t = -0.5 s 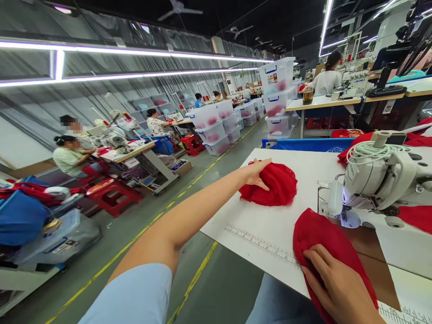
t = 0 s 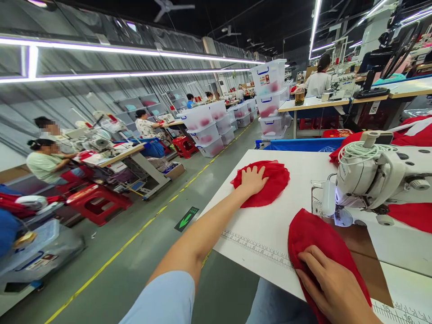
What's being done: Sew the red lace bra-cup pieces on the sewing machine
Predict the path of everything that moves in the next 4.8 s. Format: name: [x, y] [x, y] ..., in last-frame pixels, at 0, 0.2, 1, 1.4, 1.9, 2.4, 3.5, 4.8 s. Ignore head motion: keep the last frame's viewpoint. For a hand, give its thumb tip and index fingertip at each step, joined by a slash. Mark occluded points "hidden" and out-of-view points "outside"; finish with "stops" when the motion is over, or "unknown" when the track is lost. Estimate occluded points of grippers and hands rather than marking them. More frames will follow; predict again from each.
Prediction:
red lace bra-cup piece: [325, 261] [324, 263] [304, 266] [303, 263] [309, 279] [312, 280] [319, 284] [319, 251]
left hand: [268, 176]/[265, 167] [267, 175]/[265, 164] [282, 237]/[283, 230] [301, 267]/[303, 254] [302, 228]/[301, 234] [314, 228]/[305, 234] [325, 239]/[316, 240] [324, 224]/[331, 222]
right hand: [301, 264]/[298, 262] [301, 264]/[296, 264] [375, 280]/[364, 270] [375, 303]/[359, 288] [339, 259]/[331, 246] [333, 253]/[321, 252] [333, 246]/[324, 245] [372, 273]/[352, 264]

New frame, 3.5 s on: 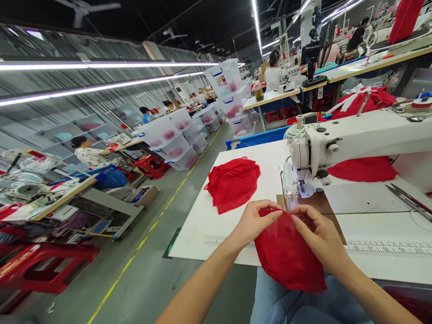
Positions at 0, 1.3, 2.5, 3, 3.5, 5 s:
red lace bra-cup piece: [288, 249] [291, 223] [283, 207] [283, 204] [282, 204] [282, 201]
left hand: [287, 211]/[283, 214] [291, 200]/[297, 196] [286, 198]/[301, 190] [288, 196]/[302, 188] [288, 197]/[302, 189] [291, 214]/[304, 205]
right hand: [293, 214]/[290, 216] [327, 225]/[314, 223] [311, 210]/[301, 208] [311, 206]/[303, 206] unknown

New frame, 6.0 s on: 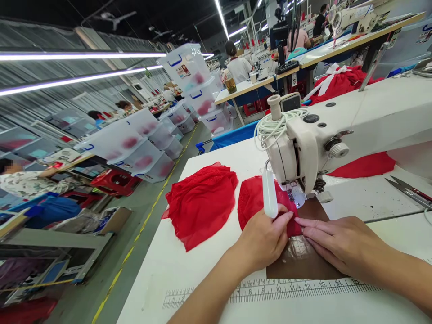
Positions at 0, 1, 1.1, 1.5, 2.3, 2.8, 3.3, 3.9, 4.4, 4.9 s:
left hand: [286, 224]/[294, 216] [292, 219]/[295, 226] [291, 224]/[296, 225] [291, 233]/[301, 226] [291, 226]/[298, 229] [292, 224]/[298, 231] [296, 220]/[299, 227] [297, 222]/[301, 229] [297, 224]/[301, 230] [274, 233]/[280, 225]
right hand: [314, 233]/[301, 232] [316, 246]/[306, 246] [318, 247]/[307, 248] [318, 247]/[310, 251] [321, 239]/[313, 238] [321, 234]/[311, 233] [320, 244]/[311, 248] [318, 248]/[312, 253] [321, 238]/[314, 241] [320, 241]/[313, 244]

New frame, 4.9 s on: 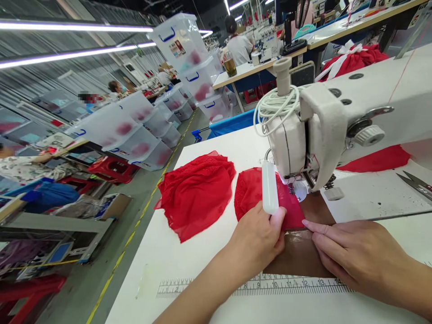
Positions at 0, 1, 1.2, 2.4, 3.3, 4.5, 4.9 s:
left hand: [272, 228]/[280, 220] [286, 210]/[285, 222] [286, 219]/[287, 219] [309, 248]/[300, 209] [308, 247]/[299, 208] [306, 243]/[296, 203] [307, 249]/[294, 204]
right hand: [323, 240]/[313, 242] [319, 245]/[311, 246] [320, 245]/[311, 246] [324, 242]/[317, 248] [320, 243]/[313, 247] [312, 229]/[303, 226] [314, 220]/[302, 217]

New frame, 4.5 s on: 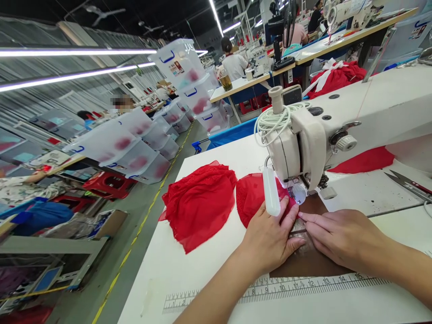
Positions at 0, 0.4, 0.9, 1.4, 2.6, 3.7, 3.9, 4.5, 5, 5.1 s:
red lace bra-cup piece: [266, 203] [265, 202] [265, 202] [263, 198] [260, 197] [259, 198] [267, 223] [280, 241] [272, 242] [270, 242]
left hand: [309, 242]/[297, 205] [310, 248]/[295, 207] [309, 245]/[296, 208] [308, 238]/[292, 201] [300, 228]/[289, 198] [293, 228]/[276, 201] [310, 258]/[291, 219] [255, 212]/[254, 212] [263, 213]/[278, 206] [274, 221]/[288, 209]
right hand: [313, 228]/[305, 227] [314, 219]/[303, 218] [315, 220]/[304, 221] [313, 216]/[305, 219] [310, 219]/[305, 222] [313, 220]/[305, 222] [313, 218]/[304, 218] [308, 225]/[298, 219] [312, 237]/[304, 237] [312, 240]/[306, 243]

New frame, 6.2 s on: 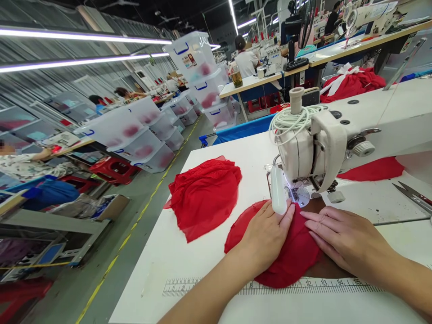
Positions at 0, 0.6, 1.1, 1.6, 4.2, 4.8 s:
red lace bra-cup piece: [273, 243] [273, 236] [272, 232] [271, 231] [268, 222] [263, 213]
left hand: [282, 224]/[293, 205] [279, 215]/[292, 200] [279, 213]/[291, 199] [280, 212]/[294, 201] [308, 246]/[298, 210] [293, 222]/[292, 199]
right hand: [314, 230]/[302, 225] [311, 222]/[302, 217] [310, 222]/[302, 217] [319, 229]/[306, 228] [318, 226]/[312, 232] [315, 221]/[302, 217]

